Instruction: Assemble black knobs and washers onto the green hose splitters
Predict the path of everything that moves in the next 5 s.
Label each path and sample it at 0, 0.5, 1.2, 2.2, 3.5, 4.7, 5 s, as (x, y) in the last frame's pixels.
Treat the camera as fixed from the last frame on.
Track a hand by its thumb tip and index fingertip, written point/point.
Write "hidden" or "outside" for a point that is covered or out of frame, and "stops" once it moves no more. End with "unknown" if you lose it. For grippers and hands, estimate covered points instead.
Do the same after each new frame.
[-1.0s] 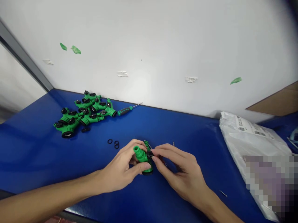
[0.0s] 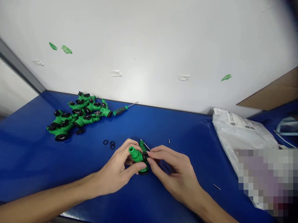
green Y-shaped hose splitter: (139, 158) (138, 158) (138, 160) (142, 169) (141, 168) (150, 181) (148, 195)
black knob: (145, 156) (144, 157) (146, 160) (148, 169) (144, 162) (142, 178) (142, 190)
left hand: (145, 163)/(145, 160) (144, 164)/(145, 161) (145, 167)/(146, 162) (150, 178)/(148, 173) (150, 170)/(149, 170) (154, 189)/(150, 175) (148, 213)/(151, 191)
right hand: (149, 158)/(144, 159) (148, 158)/(142, 162) (145, 161)/(143, 166) (149, 173)/(151, 172) (148, 167)/(146, 173) (144, 131)/(140, 134) (115, 133)/(110, 135)

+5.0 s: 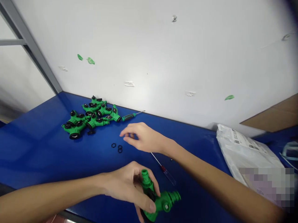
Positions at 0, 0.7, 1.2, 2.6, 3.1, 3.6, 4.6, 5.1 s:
green Y-shaped hose splitter: (156, 199) (150, 198) (156, 191) (149, 167) (152, 167) (154, 172) (152, 173) (152, 174)
black knob: (150, 195) (148, 203) (149, 190) (153, 176) (147, 165) (148, 172) (147, 172) (148, 176)
black knob: (91, 132) (108, 128) (121, 125) (163, 162) (166, 162) (167, 168) (164, 168) (163, 171)
left hand: (158, 215)/(158, 197) outside/(157, 207) (155, 212)/(158, 190) (155, 182)/(157, 150) (159, 179)/(161, 153) (158, 187)/(164, 157) (160, 186)/(164, 158) (160, 189)/(164, 158)
right hand: (125, 138)/(120, 138) (100, 133)/(95, 134) (122, 127)/(115, 129) (161, 165)/(161, 159) (160, 170)/(164, 155) (162, 177)/(165, 160) (160, 176)/(161, 164) (159, 179)/(164, 170)

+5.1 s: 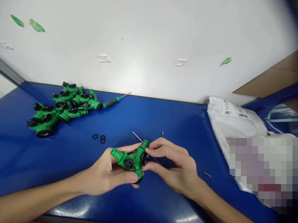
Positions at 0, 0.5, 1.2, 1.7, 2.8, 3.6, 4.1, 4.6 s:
green Y-shaped hose splitter: (135, 162) (134, 161) (132, 158) (131, 157) (139, 183) (130, 173) (129, 176) (128, 188)
black knob: (129, 165) (129, 163) (128, 161) (126, 162) (129, 180) (124, 164) (125, 165) (123, 173)
black knob: (145, 158) (144, 156) (144, 153) (141, 151) (146, 191) hidden hidden hidden
black rubber washer: (95, 136) (95, 136) (95, 136) (95, 136) (98, 138) (132, 144) (131, 146) (133, 155)
left hand: (142, 178)/(149, 143) (140, 175)/(146, 142) (140, 172)/(145, 141) (139, 170)/(141, 138) outside/(144, 167) (144, 189)/(137, 163) (142, 191)/(137, 165) (137, 216)/(139, 176)
right hand: (143, 166)/(146, 157) (143, 163)/(147, 155) (140, 160)/(143, 155) (144, 157)/(146, 141) (98, 140)/(96, 140) (130, 148)/(132, 147) (132, 145)/(129, 148) (134, 161)/(130, 159)

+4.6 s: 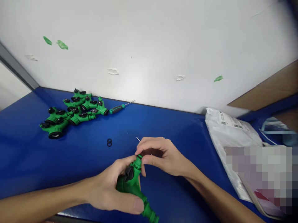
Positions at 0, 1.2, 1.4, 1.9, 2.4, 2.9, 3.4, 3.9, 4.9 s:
green Y-shaped hose splitter: (134, 187) (136, 183) (136, 180) (136, 179) (136, 180) (134, 172) (130, 155) (128, 153) (131, 156)
black knob: (129, 173) (125, 167) (124, 167) (123, 168) (123, 169) (124, 165) (118, 156) (119, 155) (121, 151)
black rubber washer: (139, 156) (135, 151) (130, 149) (127, 150) (128, 150) (126, 148) (120, 139) (119, 137) (124, 136)
black rubber washer: (109, 141) (109, 141) (109, 141) (112, 141) (114, 140) (142, 133) (154, 157) (148, 154) (151, 160)
left hand: (143, 210)/(143, 177) (134, 193)/(143, 170) (133, 197)/(140, 169) (133, 206)/(141, 166) (135, 205)/(140, 166) (142, 195)/(139, 160) (142, 166)/(131, 144) (142, 162)/(131, 144) (143, 159)/(132, 149)
right hand: (140, 161)/(136, 159) (139, 150)/(135, 153) (137, 130)/(129, 136) (111, 145)/(111, 144) (118, 143)/(113, 141) (142, 134)/(141, 134) (153, 154)/(153, 155) (149, 155)/(147, 156) (150, 164)/(144, 158)

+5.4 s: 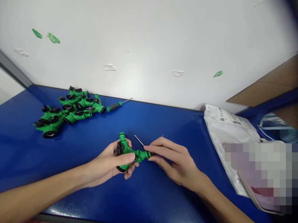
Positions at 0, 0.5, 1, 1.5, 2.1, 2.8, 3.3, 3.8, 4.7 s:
green Y-shaped hose splitter: (129, 154) (134, 154) (137, 158) (128, 132) (124, 129) (128, 138) (127, 138) (130, 144) (132, 151)
black knob: (120, 148) (123, 155) (127, 158) (119, 134) (116, 128) (120, 136) (119, 135) (123, 143) (127, 146)
black knob: hidden (140, 159) (145, 161) (135, 132) (131, 126) (136, 134) (134, 133) (137, 142) hidden
black rubber washer: (122, 134) (119, 139) (121, 143) (109, 124) (108, 120) (111, 128) (110, 128) (113, 133) hidden
black rubber washer: (149, 154) (151, 147) (155, 147) (142, 119) (137, 116) (142, 125) (142, 124) (146, 131) hidden
long silver screw: hidden hidden hidden (206, 178) (206, 178) (206, 178) (206, 178) (190, 165) (130, 146)
left hand: (138, 152)/(131, 146) (142, 163)/(133, 150) (140, 165)/(136, 152) (127, 137)/(118, 127) (124, 131)/(118, 123) (127, 141)/(120, 132) (126, 140)/(120, 131) (129, 148)/(123, 138) (134, 153)/(132, 147)
right hand: (150, 156)/(141, 148) (152, 152)/(147, 142) (156, 151)/(155, 148) (176, 121)/(170, 121) (173, 138)/(171, 138) (167, 146)/(163, 146) (195, 162)/(198, 164) (191, 165)/(192, 170) (133, 146)/(132, 154)

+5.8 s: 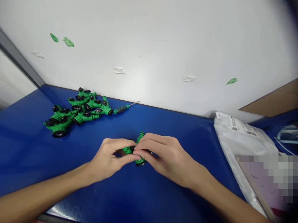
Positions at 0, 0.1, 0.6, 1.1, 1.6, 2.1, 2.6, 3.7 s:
green Y-shaped hose splitter: (137, 152) (138, 152) (137, 151) (137, 151) (138, 153) (138, 153) (135, 142) (134, 141)
black knob: (132, 149) (133, 150) (133, 149) (134, 150) (134, 151) (135, 151) (131, 143) (133, 147)
black rubber washer: (142, 133) (142, 134) (140, 133) (140, 134) (140, 135) (140, 134) (139, 124) (137, 125)
red-handled screwdriver: (156, 159) (156, 159) (156, 159) (156, 159) (156, 159) (156, 159) (157, 156) (170, 161)
long silver screw: (134, 151) (134, 151) (135, 150) (136, 149) (135, 151) (137, 151) (132, 144) (135, 147)
left hand: (139, 157)/(138, 152) (140, 157)/(138, 152) (140, 156)/(138, 152) (140, 157)/(139, 153) (141, 157)/(140, 154) (141, 159)/(140, 152) (136, 150)/(138, 138) (135, 149)/(137, 142)
right hand: (137, 150)/(135, 155) (137, 152)/(135, 156) (137, 151)/(137, 155) (139, 149)/(140, 156) (139, 152)/(137, 156) (145, 145)/(145, 149) (163, 158)/(164, 161) (182, 167)/(177, 163)

